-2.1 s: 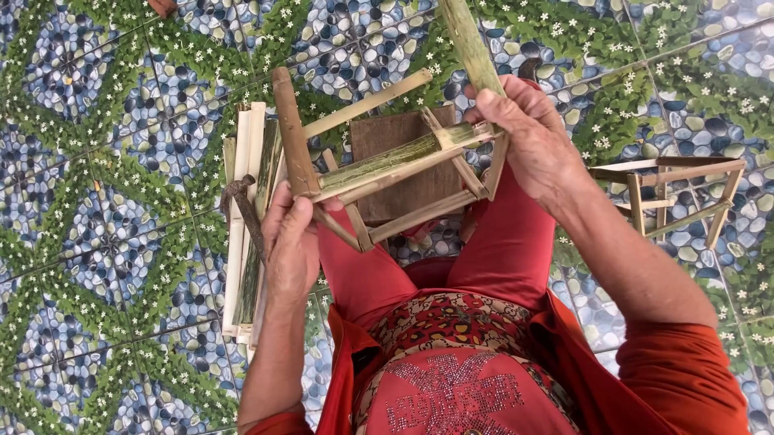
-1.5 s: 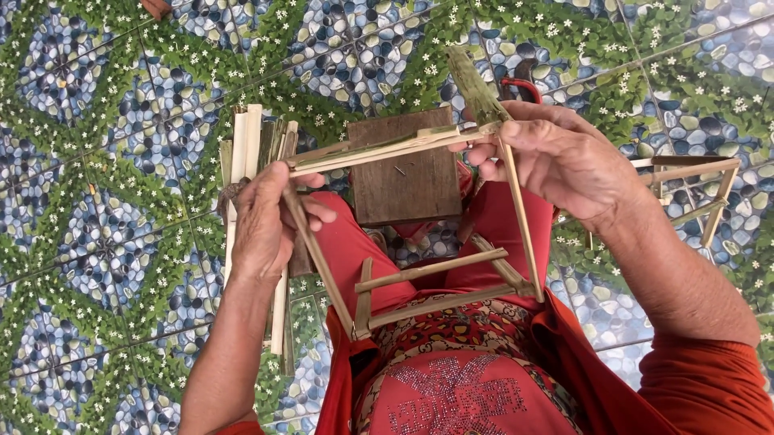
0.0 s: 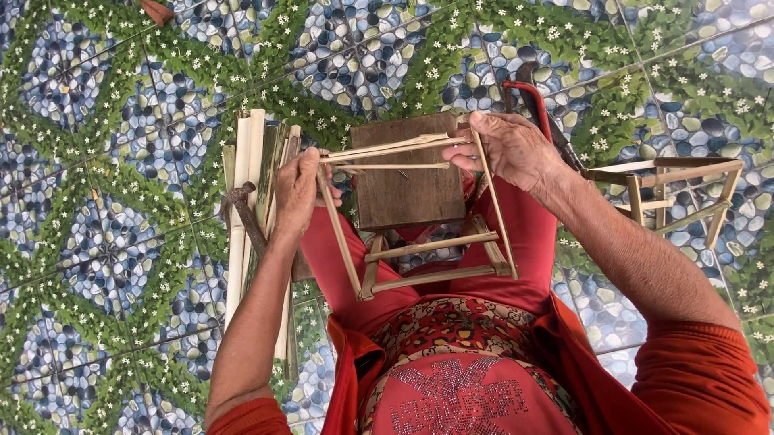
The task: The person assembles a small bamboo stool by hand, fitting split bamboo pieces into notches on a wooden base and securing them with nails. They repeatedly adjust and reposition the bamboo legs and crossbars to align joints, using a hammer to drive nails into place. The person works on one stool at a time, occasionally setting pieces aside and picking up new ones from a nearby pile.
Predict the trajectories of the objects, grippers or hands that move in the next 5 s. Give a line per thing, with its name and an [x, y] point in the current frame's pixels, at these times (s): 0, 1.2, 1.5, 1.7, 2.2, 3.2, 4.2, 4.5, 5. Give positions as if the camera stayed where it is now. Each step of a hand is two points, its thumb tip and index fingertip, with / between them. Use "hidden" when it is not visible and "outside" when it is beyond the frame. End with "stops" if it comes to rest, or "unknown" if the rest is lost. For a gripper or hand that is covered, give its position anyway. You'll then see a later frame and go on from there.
wide green bamboo strip: [463, 123] [453, 127] [453, 129] [451, 129] [449, 126] [449, 123] stops
left hand: [311, 148]/[330, 169] [340, 166]/[321, 159] [343, 166]/[323, 161] [343, 167]/[324, 162] [344, 165]/[323, 162] [342, 169]/[313, 152] [410, 164]/[400, 143] [416, 164]/[404, 144] [415, 160]/[402, 143]
right hand: [469, 112]/[462, 124] [461, 131]/[450, 142] [462, 133]/[450, 145] [462, 131]/[450, 144] [461, 124]/[453, 140] [445, 144]/[446, 147] [445, 142]/[443, 148] [462, 121]/[446, 141] [462, 119]/[445, 139]

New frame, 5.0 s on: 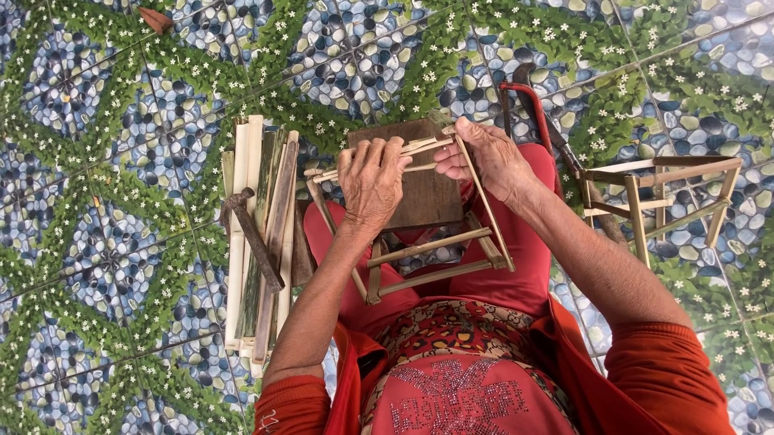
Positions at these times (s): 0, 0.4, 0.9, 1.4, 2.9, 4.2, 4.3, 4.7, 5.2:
bamboo stool frame: [429, 247] [429, 247] [429, 247] [427, 240] [422, 227] [427, 236] stops
wide green bamboo strip: [443, 120] [443, 120] [439, 120] [443, 105] [447, 62] [446, 89] stops
short green bamboo crossbar: [381, 157] [380, 158] [381, 157] [379, 142] [375, 96] [379, 118] stops
T-shaped brown bamboo leg with pale crossbar: [314, 175] [313, 176] [315, 175] [313, 163] [315, 137] [325, 153] stops
left hand: [412, 159]/[399, 143] [411, 160]/[398, 144] [413, 157]/[399, 142] [405, 139]/[391, 126] [392, 93]/[378, 92] [404, 116]/[389, 108] stops
right hand: [458, 118]/[441, 138] [459, 118]/[442, 138] [457, 116]/[443, 138] [460, 93]/[441, 119] [456, 50]/[437, 80] [457, 78]/[440, 107] stops

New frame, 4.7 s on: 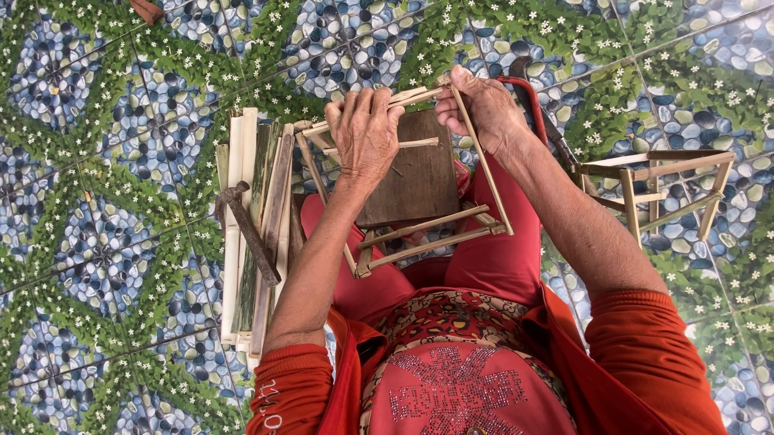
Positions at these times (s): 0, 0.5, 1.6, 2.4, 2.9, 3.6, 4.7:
bamboo stool frame: [423, 226] [422, 227] [420, 232] [402, 211] [389, 126] [391, 141] [387, 141]
wide green bamboo strip: [443, 79] [441, 80] [427, 91] [420, 27] [457, 66] [444, 87] hidden
short green bamboo crossbar: [375, 108] [375, 110] [365, 137] [329, 108] [372, 162] [394, 183] [393, 185]
T-shaped brown bamboo leg with pale crossbar: [321, 143] [320, 142] [297, 164] [241, 115] [286, 99] [311, 133] [313, 139]
left hand: [401, 106]/[387, 97] [401, 110]/[388, 98] [388, 143]/[381, 123] [337, 124]/[313, 80] [390, 162]/[395, 140] [419, 187]/[408, 155] [425, 190]/[412, 164]
right hand: [453, 67]/[439, 97] [453, 67]/[436, 95] [441, 94]/[431, 115] [459, 78]/[433, 94] [510, 112]/[481, 141] [480, 145]/[475, 164] [468, 146]/[456, 124]

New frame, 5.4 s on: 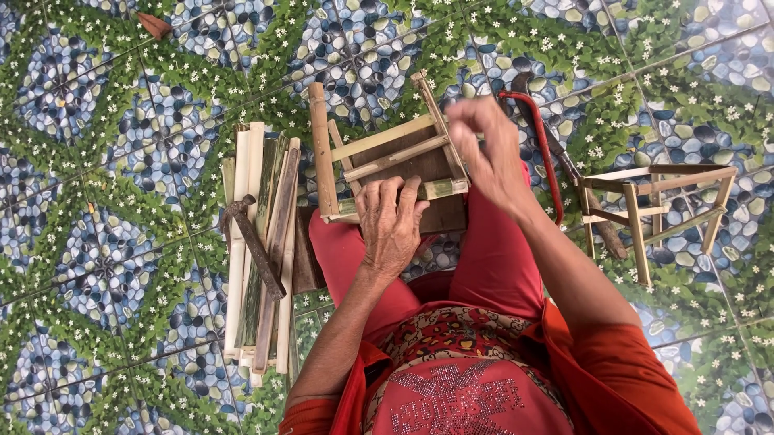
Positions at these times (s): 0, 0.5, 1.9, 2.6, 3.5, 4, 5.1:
bamboo stool frame: [394, 158] [394, 163] [392, 141] [381, 143] [388, 150] stops
short green bamboo crossbar: [400, 197] [404, 202] [384, 180] [374, 176] [366, 201] [352, 206] [383, 166]
T-shaped brown bamboo leg with pale crossbar: [323, 153] [324, 158] [327, 143] [321, 134] [326, 133] [324, 132] [333, 127]
left hand: [429, 202]/[416, 178] [433, 208]/[416, 187] [348, 161]/[322, 147] [333, 154]/[319, 135] [338, 154]/[324, 139] [336, 151]/[321, 134] [345, 145]/[337, 130]
right hand: [456, 127]/[446, 113] [434, 203]/[441, 173] [404, 194]/[404, 179] [382, 194]/[406, 183] [369, 213]/[384, 214] [344, 218]/[350, 222] [397, 186]/[420, 170]

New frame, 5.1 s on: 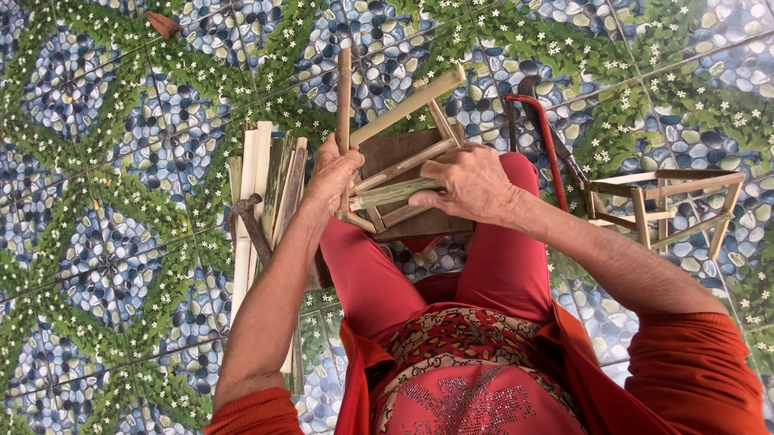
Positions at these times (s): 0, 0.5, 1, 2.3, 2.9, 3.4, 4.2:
short green bamboo crossbar: [405, 190] [401, 218] [411, 169] [388, 144] [387, 136] stops
T-shaped brown bamboo leg with pale crossbar: [345, 138] [332, 136] [321, 128] [286, 132] [300, 126] [297, 131] [319, 123]
left hand: [357, 157]/[349, 140] [352, 153]/[348, 141] [342, 141]/[331, 133] [308, 150]/[298, 134] [308, 126]/[309, 130] [289, 118]/[303, 138] [309, 144]/[327, 139]
right hand: [411, 201]/[434, 185] [411, 210]/[421, 245] [433, 189]/[438, 175] [404, 148]/[395, 131] [360, 134]/[354, 129] [321, 187]/[322, 178] [326, 150]/[311, 138]

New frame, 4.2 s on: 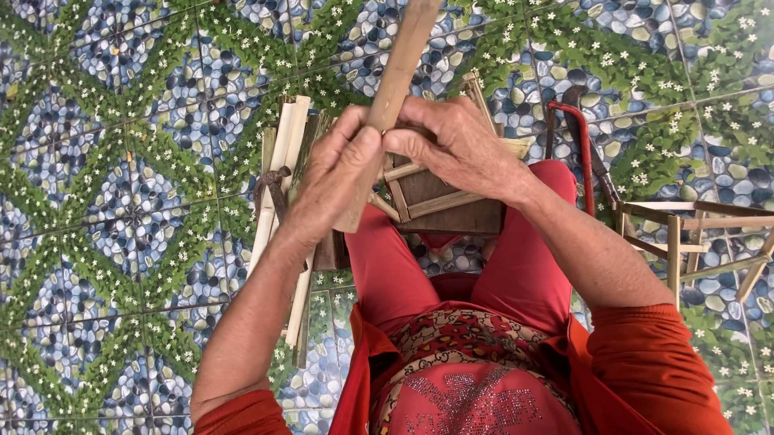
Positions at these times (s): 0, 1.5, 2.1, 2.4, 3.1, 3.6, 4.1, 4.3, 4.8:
T-shaped brown bamboo leg with pale crossbar: [385, 115] [419, 161] [393, 195] [401, 180] [411, 179] [407, 179] [311, 186] [372, 185] [426, 191]
left hand: [373, 135]/[387, 132] [426, 186]/[426, 194] [402, 214]/[398, 211] [407, 203]/[406, 201] [429, 210]/[423, 206] [434, 227]/[426, 216] [363, 235]/[350, 221] [400, 238]/[391, 222] [455, 241]/[440, 223]
right hand: [390, 144]/[372, 129] [643, 153]/[626, 147] [555, 186]/[546, 183] [527, 191]/[520, 189] [455, 209]/[452, 199] [431, 215]/[430, 211] [513, 150]/[515, 139] [510, 133]/[499, 131] [445, 224]/[442, 220]

